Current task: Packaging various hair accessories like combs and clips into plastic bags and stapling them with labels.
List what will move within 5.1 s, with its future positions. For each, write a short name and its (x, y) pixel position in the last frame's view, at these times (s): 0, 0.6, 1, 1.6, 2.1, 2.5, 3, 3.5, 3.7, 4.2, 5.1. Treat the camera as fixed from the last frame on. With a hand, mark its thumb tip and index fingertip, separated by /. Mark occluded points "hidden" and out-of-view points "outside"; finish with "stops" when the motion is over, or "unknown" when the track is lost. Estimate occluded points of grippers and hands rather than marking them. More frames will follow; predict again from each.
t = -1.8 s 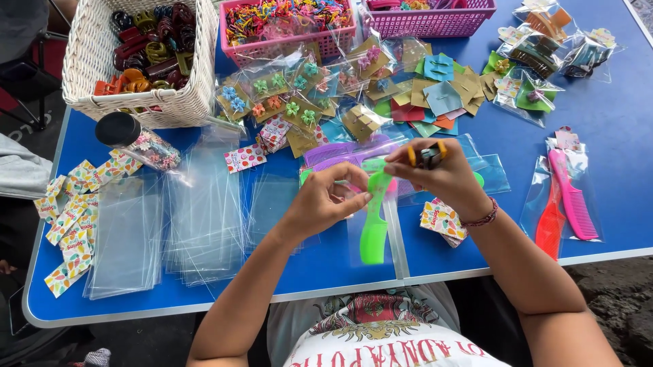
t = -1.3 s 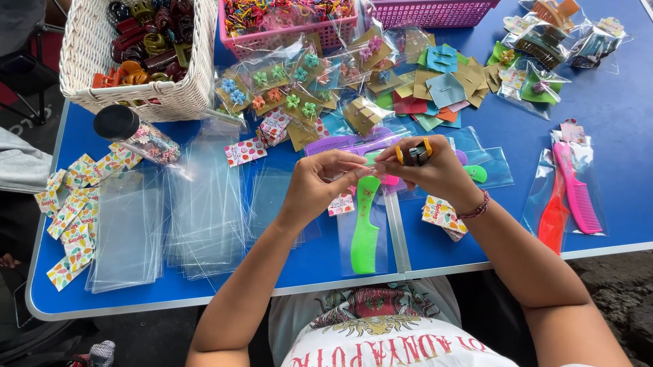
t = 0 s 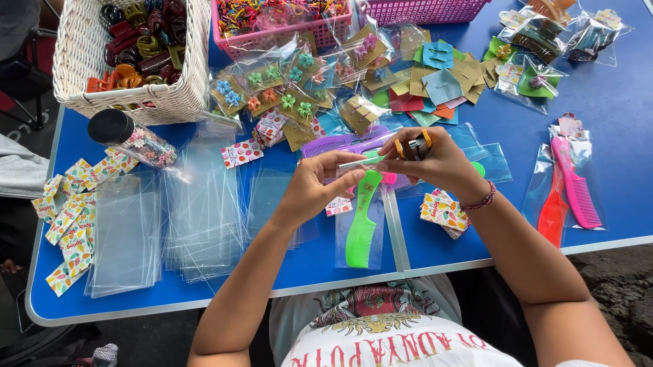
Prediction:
green comb in clear bag: (361, 219) (357, 223) (354, 219) (347, 220) (342, 220) (344, 224) (347, 224) (351, 212) (353, 214) (365, 217) (352, 219)
small yellow stapler: (413, 147) (411, 153) (451, 174) (449, 177) (455, 166) (442, 143) (415, 164) (404, 162) (405, 166) (410, 172) (424, 152)
colorful Spring label card: (442, 210) (442, 210) (442, 210) (441, 208) (433, 195) (398, 163) (378, 168) (363, 150) (361, 153) (371, 158) (369, 166)
left hand: (361, 177)/(365, 159) (359, 170)/(365, 160) (355, 168)/(363, 155) (349, 165)/(362, 164) (351, 167)/(361, 165) (358, 170)/(371, 169) (368, 177)/(371, 174) (362, 165)/(358, 160) (363, 171)/(362, 155) (365, 173)/(374, 162) (359, 168)/(364, 164)
right hand: (384, 171)/(383, 155) (388, 182)/(387, 165) (448, 205)/(462, 187) (446, 201)/(464, 192) (441, 190)/(471, 185) (410, 160)/(403, 148) (389, 164)/(381, 153) (376, 166)/(376, 138) (373, 169)/(375, 137) (374, 170)/(370, 148) (383, 163)/(383, 148)

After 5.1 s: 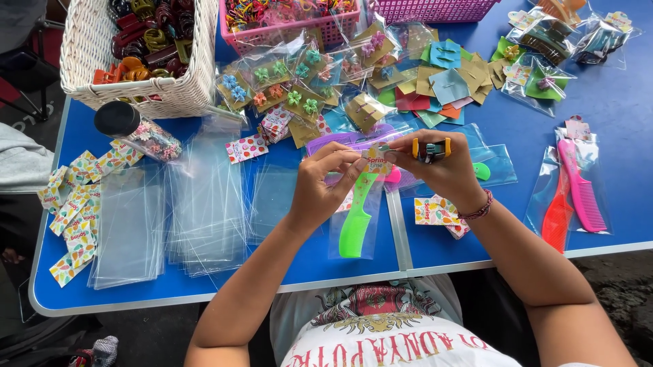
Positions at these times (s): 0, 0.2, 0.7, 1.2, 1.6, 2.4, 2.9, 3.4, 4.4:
green comb in clear bag: (357, 214) (357, 215) (362, 209) (364, 209) (368, 213) (372, 220) (369, 222) (368, 222) (363, 217)
small yellow stapler: (432, 149) (432, 150) (441, 143) (462, 127) (451, 134) (424, 149) (424, 151) (425, 150) (424, 142)
colorful Spring label card: (377, 160) (378, 162) (380, 152) (402, 127) (393, 139) (381, 161) (380, 162) (380, 162) (377, 153)
left hand: (365, 163)/(370, 160) (366, 165)/(369, 161) (357, 157)/(370, 151) (356, 162)/(372, 154) (363, 168)/(365, 151) (364, 171)/(365, 149) (367, 177)/(365, 148) (367, 174)/(364, 145) (362, 164)/(364, 155)
right hand: (389, 159)/(390, 144) (388, 161)/(390, 147) (395, 151)/(399, 137) (417, 126)/(419, 114) (409, 136)/(409, 124) (389, 160)/(390, 145) (389, 160)/(390, 145) (388, 160)/(391, 145) (388, 150)/(393, 139)

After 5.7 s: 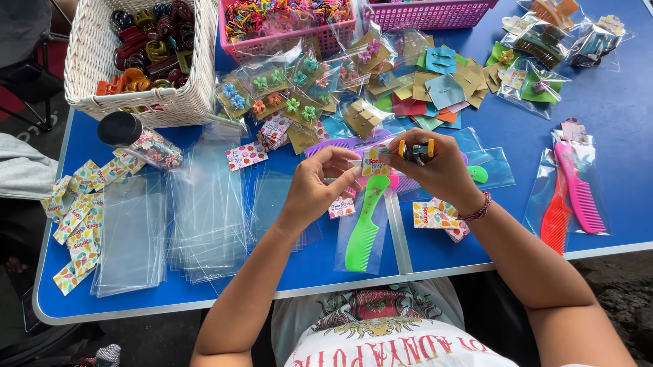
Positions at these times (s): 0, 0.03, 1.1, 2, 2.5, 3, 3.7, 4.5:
green comb in clear bag: (364, 223) (364, 223) (365, 227) (368, 225) (365, 227) (364, 226) (358, 221) (349, 215)
small yellow stapler: (416, 151) (416, 151) (415, 154) (414, 152) (413, 154) (413, 153) (418, 145) (453, 130)
colorful Spring label card: (374, 161) (374, 161) (375, 164) (375, 163) (373, 165) (374, 163) (367, 158) (355, 152)
left hand: (359, 172)/(361, 158) (358, 171)/(361, 157) (364, 179)/(366, 167) (359, 175)/(363, 164) (365, 178)/(366, 165) (363, 176)/(365, 164) (357, 170)/(358, 159) (345, 164)/(348, 157)
right hand: (387, 163)/(390, 150) (387, 163)/(390, 150) (385, 172)/(386, 156) (383, 172)/(384, 156) (383, 172)/(385, 158) (383, 172)/(385, 157) (388, 167)/(389, 158) (437, 109)/(419, 112)

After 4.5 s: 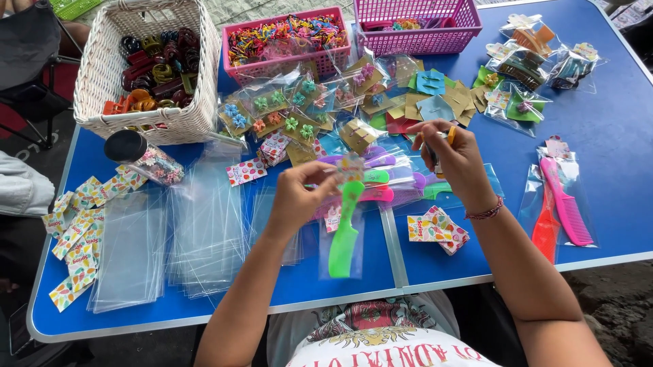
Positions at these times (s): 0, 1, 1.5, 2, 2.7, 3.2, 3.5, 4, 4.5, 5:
green comb in clear bag: (345, 228) (355, 239) (357, 243) (353, 243) (350, 242) (348, 248) (351, 249) (352, 251) (356, 254) (360, 234)
small yellow stapler: (441, 148) (400, 170) (401, 172) (400, 173) (401, 172) (395, 185) (393, 198) (390, 199) (390, 203) (414, 168)
colorful Spring label card: (350, 168) (365, 179) (369, 181) (369, 183) (369, 182) (373, 190) (379, 192) (380, 196) (381, 201) (371, 177)
left hand: (341, 180)/(343, 173) (355, 190)/(356, 184) (359, 194)/(363, 182) (351, 187)/(357, 179) (356, 193)/(358, 182) (363, 198)/(364, 191) (368, 199)/(370, 197) (371, 203)/(373, 201) (377, 210)/(379, 204) (358, 190)/(361, 180)
right hand: (425, 129)/(410, 132) (413, 148)/(380, 167) (375, 192)/(378, 182) (375, 194)/(380, 184) (375, 191)/(380, 182) (396, 152)/(384, 183) (378, 167)/(376, 195) (381, 169)/(379, 199) (385, 172)/(387, 203) (411, 151)/(395, 167)

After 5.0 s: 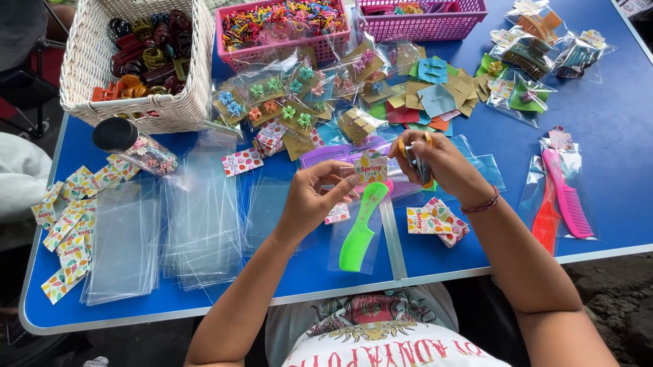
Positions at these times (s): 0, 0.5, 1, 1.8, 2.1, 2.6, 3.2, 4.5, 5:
green comb in clear bag: (360, 226) (362, 215) (369, 204) (563, 183) (553, 192) stops
small yellow stapler: (416, 158) (414, 155) (413, 156) (631, 144) (647, 144) (419, 150) (425, 133) (425, 157) (408, 207)
colorful Spring label card: (371, 168) (373, 159) (364, 144) (585, 117) (560, 140) stops
purple comb in clear bag: (337, 155) (337, 155) (337, 155) (337, 155) (337, 155) (337, 155) (355, 159) (367, 216) (331, 179)
left hand: (358, 181)/(361, 171) (359, 181)/(359, 164) (362, 190)/(364, 176) (337, 166)/(340, 160) (333, 165)/(336, 158) (307, 144)/(312, 138) (322, 151)/(326, 144) (366, 185)/(374, 178) (311, 145)/(319, 142)
right hand: (413, 140)/(396, 157) (387, 179)/(389, 168) (387, 179)/(387, 170) (588, 150)/(602, 136) (598, 143)/(623, 138) (405, 165)/(403, 153) (400, 147)/(403, 131) (387, 167)/(385, 154) (390, 240)/(379, 224)

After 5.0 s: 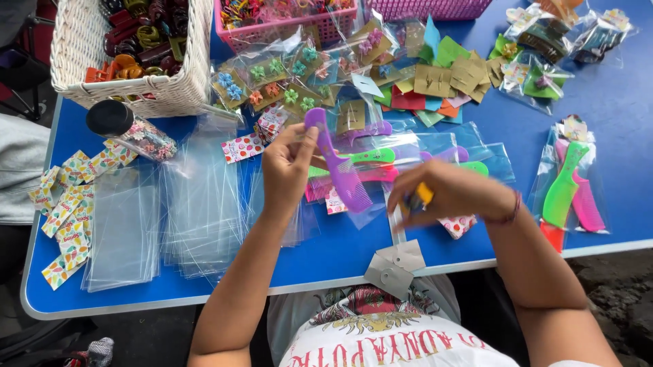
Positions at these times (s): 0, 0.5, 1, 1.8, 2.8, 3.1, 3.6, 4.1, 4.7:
small yellow stapler: (416, 197) (401, 233) (485, 180) (454, 138) (420, 171) (420, 171) (420, 173) (421, 169) (430, 170)
purple comb in clear bag: (338, 166) (328, 164) (342, 170) (367, 200) (364, 228) (364, 225) (360, 229) (371, 233) (369, 233)
grey-backed Spring label cards: (394, 268) (393, 257) (459, 183) (476, 216) stops
left hand: (317, 130)/(325, 127) (298, 123)/(303, 122) (315, 133)/(321, 133) (360, 168)/(371, 165) (379, 181)/(386, 191) (380, 175)/(384, 193) (378, 172)/(378, 195) (386, 200)/(389, 191) (388, 213)/(394, 187)
right hand: (397, 230)/(385, 214) (400, 260)/(390, 230) (473, 196)/(469, 175) (417, 154)/(419, 130) (395, 189)/(397, 180) (394, 192)/(393, 184) (389, 198)/(385, 185) (392, 194)/(391, 182) (403, 199)/(397, 187)

